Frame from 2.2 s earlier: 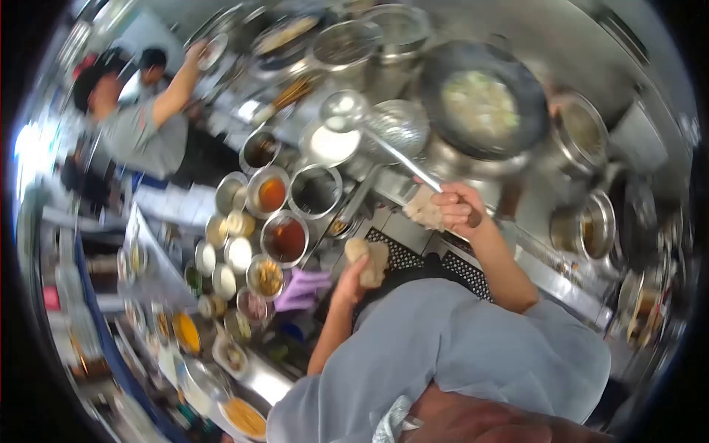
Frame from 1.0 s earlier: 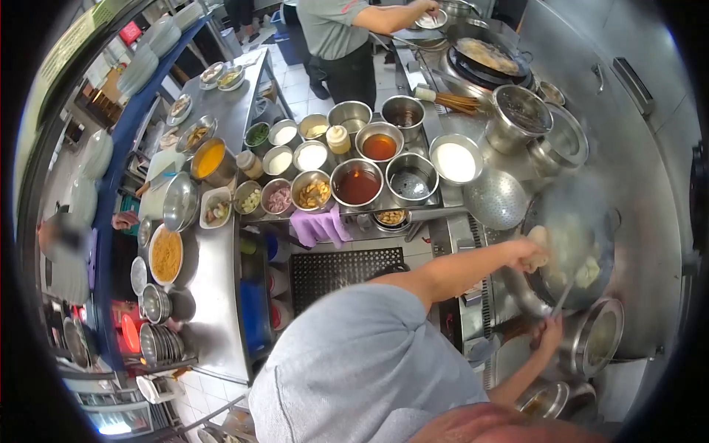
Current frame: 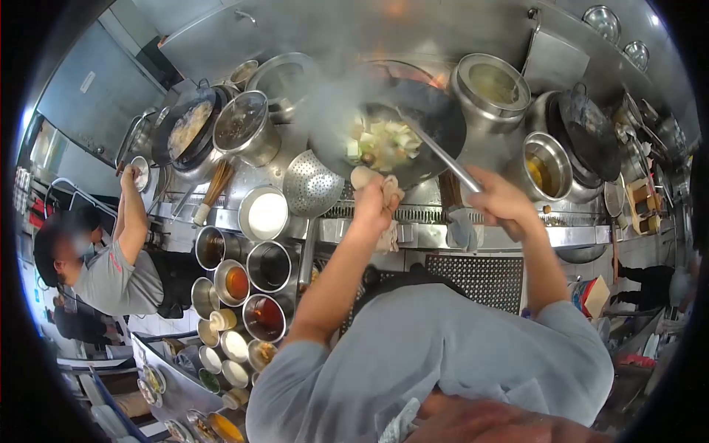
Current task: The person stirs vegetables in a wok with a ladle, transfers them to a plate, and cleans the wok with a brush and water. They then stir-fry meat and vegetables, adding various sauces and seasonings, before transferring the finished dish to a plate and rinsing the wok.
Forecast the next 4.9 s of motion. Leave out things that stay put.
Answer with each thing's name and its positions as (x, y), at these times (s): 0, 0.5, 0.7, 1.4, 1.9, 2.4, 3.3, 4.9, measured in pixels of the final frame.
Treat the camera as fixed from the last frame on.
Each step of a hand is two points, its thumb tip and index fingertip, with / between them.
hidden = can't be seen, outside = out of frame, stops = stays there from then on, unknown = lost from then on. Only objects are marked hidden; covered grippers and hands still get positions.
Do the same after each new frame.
large black wok: (388, 124) (388, 127) (388, 121) (384, 112) (384, 109) (383, 112) (389, 120) (390, 132)
long steel ladle with wooden grip: (445, 158) (434, 159) (438, 175) (447, 175) (470, 170) (449, 176) (427, 156) (411, 202)
beige folded cloth: (374, 184) (376, 196) (376, 178) (368, 160) (369, 159) (370, 159) (370, 169) (368, 201)
chopped mixed vegetables: (383, 143) (386, 121) (380, 125) (383, 119) (381, 114) (383, 115) (378, 125) (384, 147)
left hand: (379, 171)/(384, 172) (384, 193)/(383, 189) (381, 172)/(384, 170) (373, 156)/(376, 156) (375, 154)/(380, 157) (375, 152)/(380, 155) (377, 167)/(381, 168) (376, 194)/(379, 201)
right hand: (469, 199)/(460, 175) (469, 203)/(461, 176) (481, 216)/(469, 193) (486, 223)/(478, 195) (514, 219)/(500, 184) (484, 214)/(474, 182) (463, 186)/(456, 170) (429, 256)/(417, 268)

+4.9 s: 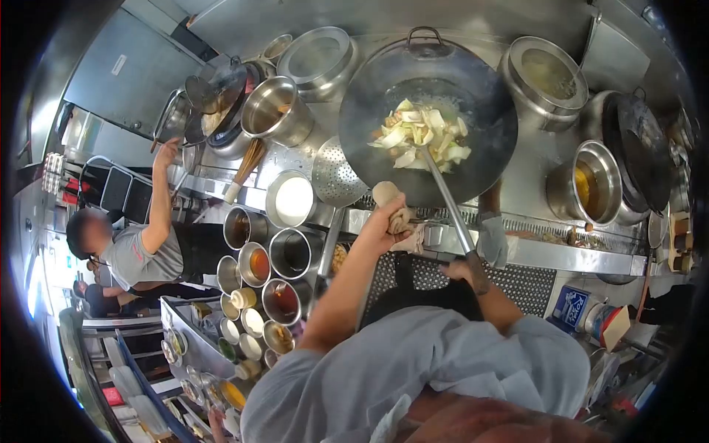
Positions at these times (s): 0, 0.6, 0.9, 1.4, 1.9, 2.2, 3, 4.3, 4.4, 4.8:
large black wok: (428, 122) (420, 211) (388, 374) outside outside outside (519, 431) (529, 434) (523, 436) outside
long steel ladle with wooden grip: (446, 197) (471, 234) (432, 353) outside outside outside outside (522, 426) (521, 434) outside
beige folded cloth: (391, 205) (434, 295) (446, 403) outside (486, 432) (511, 407) (540, 387) (536, 407) (537, 403) (523, 411)
chopped mixed vegetables: (422, 135) (412, 228) (386, 386) outside outside outside (523, 431) (539, 432) (537, 437) outside
left hand: (400, 198)/(403, 205) (440, 296)/(441, 285) (456, 403)/(442, 392) outside (485, 431)/(476, 425) (507, 410)/(497, 403) (535, 388)/(530, 390) (528, 412)/(531, 411) (531, 407)/(530, 406) (520, 413)/(511, 412)
right hand: (457, 260)/(443, 269) (511, 250)/(502, 250) (482, 335)/(472, 344) outside outside outside/(314, 441) outside (496, 428)/(502, 426) (494, 437)/(500, 436) outside

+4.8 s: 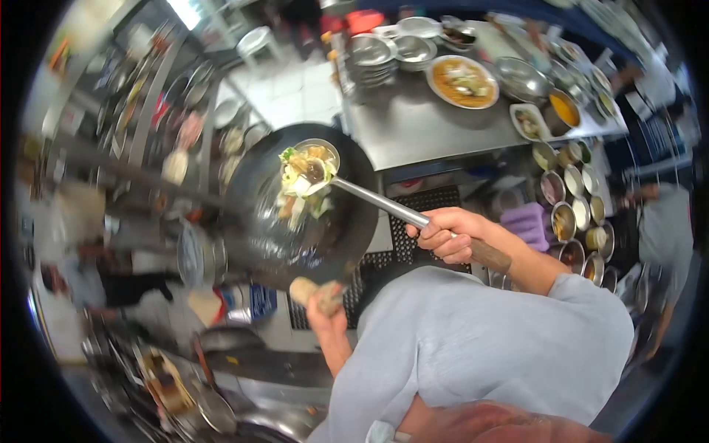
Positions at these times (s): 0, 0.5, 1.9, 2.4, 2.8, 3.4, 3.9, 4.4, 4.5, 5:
large black wok: (301, 206) (317, 220) (305, 249) (305, 250) (296, 258) (282, 271) (294, 260) (266, 266) (264, 257) (293, 244)
long steel ladle with wooden grip: (382, 203) (511, 91) (491, 88) (498, 102) (356, 200) (336, 236) (318, 291) (327, 248) (319, 272) (328, 279)
beige folded cloth: (315, 295) (326, 305) (322, 325) (324, 323) (323, 322) (316, 319) (323, 319) (311, 316) (307, 306) (317, 318)
chopped mixed vegetables: (307, 177) (316, 214) (305, 238) (305, 239) (300, 236) (299, 265) (276, 282) (287, 244) (275, 260) (278, 268)
left hand: (317, 293)/(326, 283) (324, 301)/(337, 295) (323, 324)/(329, 316) (322, 322)/(331, 314) (328, 320)/(331, 313) (321, 314)/(318, 308) (329, 317)/(328, 310) (321, 312)/(306, 311) (318, 304)/(302, 304) (320, 316)/(326, 309)
right hand: (426, 232)/(418, 232) (521, 118)/(521, 119) (514, 137)/(515, 127) (514, 141)/(513, 130) (409, 228)/(402, 218) (370, 253)/(368, 248) (362, 285)/(357, 291) (366, 265)/(365, 260) (355, 284)/(354, 281) (373, 283)/(368, 285)

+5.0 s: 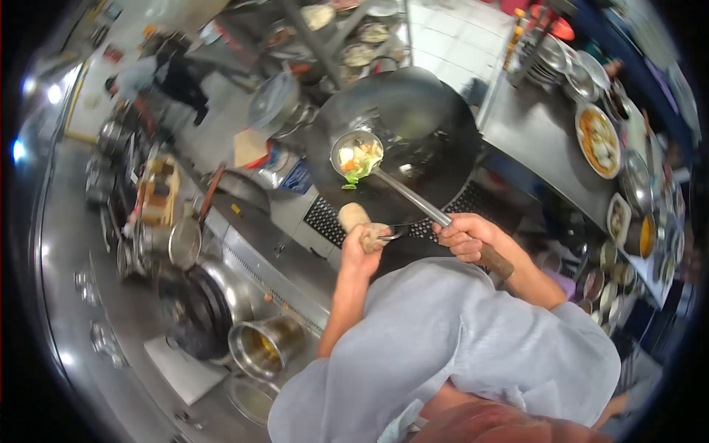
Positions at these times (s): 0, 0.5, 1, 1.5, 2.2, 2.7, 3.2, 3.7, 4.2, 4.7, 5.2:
large black wok: (393, 146) (407, 127) (388, 151) (385, 160) (385, 162) (385, 158) (385, 160) (390, 151) (417, 134) (489, 162) (504, 306)
long steel ladle with wooden grip: (412, 197) (613, 168) (624, 181) (517, 164) (401, 187) (394, 189) (456, 168) (399, 176) (613, 174) (627, 191) (440, 333)
beige folded cloth: (361, 225) (370, 205) (360, 221) (361, 223) (358, 213) (363, 204) (359, 216) (362, 193) (354, 202) (400, 175) (468, 232)
chopped mixed vegetables: (357, 157) (571, 90) (601, 142) stops
left hand: (365, 225)/(375, 223) (373, 203)/(380, 199) (356, 215)/(371, 216) (365, 223)/(369, 221) (367, 212)/(364, 206) (374, 205)/(364, 199) (369, 217)/(364, 209) (370, 191)/(367, 188) (355, 201)/(365, 208) (401, 177)/(406, 193) (457, 236)/(460, 242)
right hand: (447, 231)/(442, 229) (606, 218)/(603, 215) (612, 216)/(615, 211) (533, 220)/(530, 214) (441, 218)/(432, 219) (429, 216)/(423, 216) (476, 203)/(476, 200) (448, 220)/(438, 217) (595, 213)/(594, 205) (604, 209)/(603, 208) (369, 329)/(383, 334)

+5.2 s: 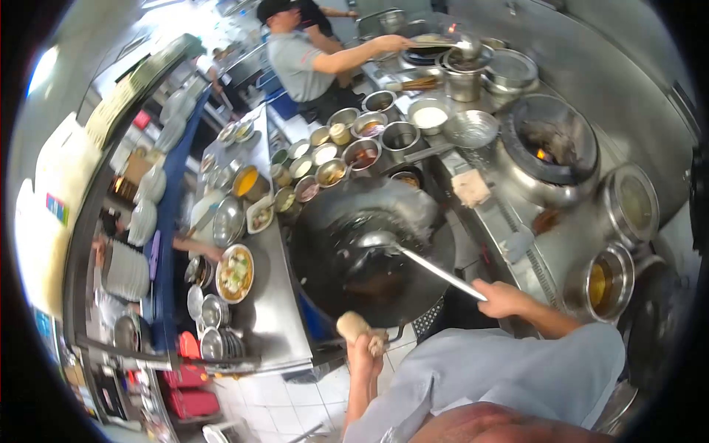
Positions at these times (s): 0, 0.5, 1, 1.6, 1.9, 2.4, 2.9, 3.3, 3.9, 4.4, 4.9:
large black wok: (371, 253) (528, 141) (550, 137) stops
long steel ladle with wooden grip: (430, 266) (646, 205) (619, 174) (517, 134) (496, 98) (492, 103) (496, 113) (494, 111) (449, 108) (454, 125) (450, 129)
beige folded cloth: (359, 331) (484, 152) (496, 125) (490, 128) (481, 106) (477, 102) (481, 102) (477, 138) (452, 134) (451, 151) (439, 164)
bamboo wok brush with grey wrapped handle: (532, 233) (532, 233) (532, 233) (532, 233) (535, 228) (539, 124) (550, 134) (569, 94) (532, 135) (531, 129) (531, 113)
left hand: (367, 335)/(370, 328) (488, 151)/(491, 156) (502, 125)/(502, 130) (485, 121)/(505, 137) (478, 97)/(493, 110) (473, 92)/(488, 108) (481, 99)/(492, 109) (465, 141)/(478, 129) (451, 145)/(449, 126) (449, 159)/(448, 144) (441, 173)/(440, 157)
right hand: (483, 302)/(477, 289) (627, 230)/(634, 230) (629, 189)/(622, 185) (522, 152)/(517, 157) (522, 230)/(535, 238) (541, 128)/(555, 127) (546, 131)/(553, 132) (562, 111)/(571, 111) (532, 134)/(539, 131) (531, 128)/(540, 127) (524, 111)/(532, 112)

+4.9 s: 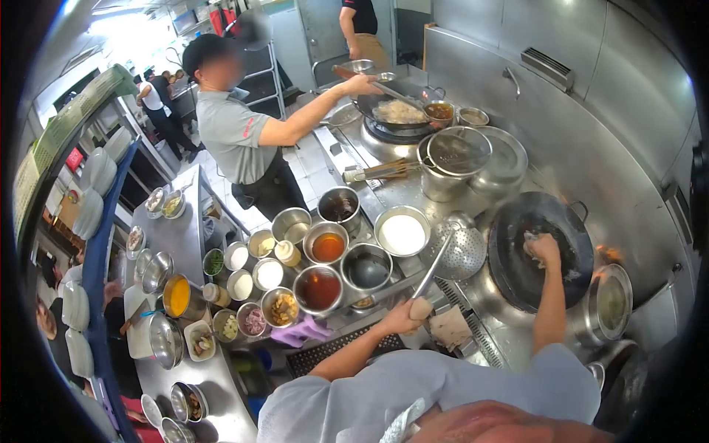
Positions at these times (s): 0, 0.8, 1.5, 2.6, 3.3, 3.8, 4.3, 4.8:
large black wok: (539, 251) (539, 251) (539, 251) (544, 252) (548, 248) (577, 258) (544, 260) (539, 258)
long steel ladle with wooden grip: (435, 262) (431, 271) (421, 272) (429, 274) stops
beige folded cloth: (419, 310) (390, 315) (368, 309) (502, 271) (532, 232) (549, 274) (498, 269) (385, 356)
bamboo wok brush with grey wrapped handle: (531, 238) (555, 260) (553, 275) (572, 298) (568, 371) (572, 288) (549, 366) (528, 369)
left hand: (421, 323)/(420, 299) (394, 324)/(396, 307) (358, 301)/(388, 300) (508, 277)/(506, 271) (532, 247)/(522, 228) (539, 291)/(549, 260) (505, 280)/(501, 271) (374, 343)/(391, 331)
right hand: (530, 247)/(535, 243) (554, 264)/(564, 265) (539, 274)/(545, 264) (564, 312)/(567, 302) (547, 381)/(549, 377) (542, 303)/(550, 292) (510, 375)/(525, 374) (422, 334)/(415, 327)

